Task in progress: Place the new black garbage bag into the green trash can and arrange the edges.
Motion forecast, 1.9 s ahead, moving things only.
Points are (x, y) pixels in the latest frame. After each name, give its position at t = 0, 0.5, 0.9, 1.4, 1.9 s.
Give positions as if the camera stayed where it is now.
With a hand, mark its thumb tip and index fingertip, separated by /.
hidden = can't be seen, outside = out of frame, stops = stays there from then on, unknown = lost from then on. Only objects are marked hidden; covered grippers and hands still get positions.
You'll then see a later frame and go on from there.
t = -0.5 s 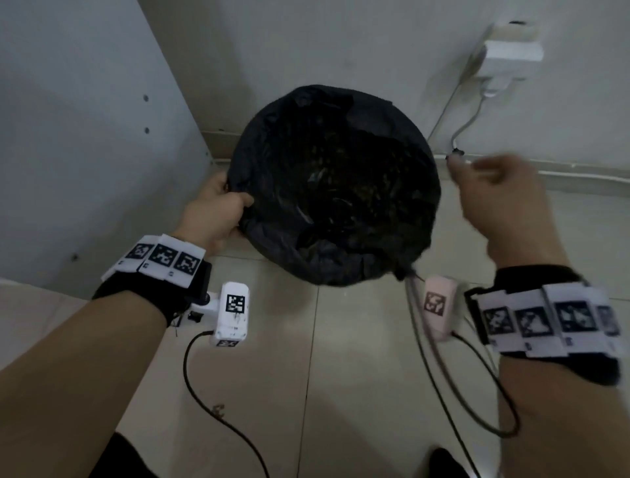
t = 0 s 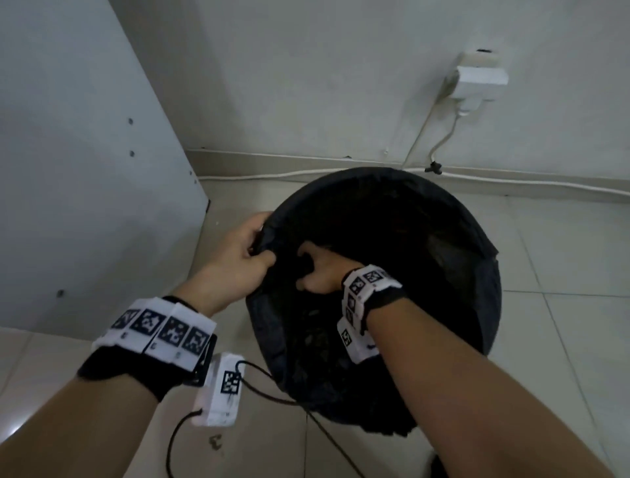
trash can lined with black garbage bag: (374, 296) (384, 321) (397, 327) (309, 229) (270, 236)
left hand: (272, 256)/(288, 222) (280, 261)/(305, 228) (291, 267)/(320, 236) (234, 237)/(233, 215) (188, 264)/(192, 241)
right hand: (296, 285)/(299, 253) (318, 305)/(331, 312) (331, 327)/(337, 302) (345, 190)/(337, 197) (355, 248)/(355, 250)

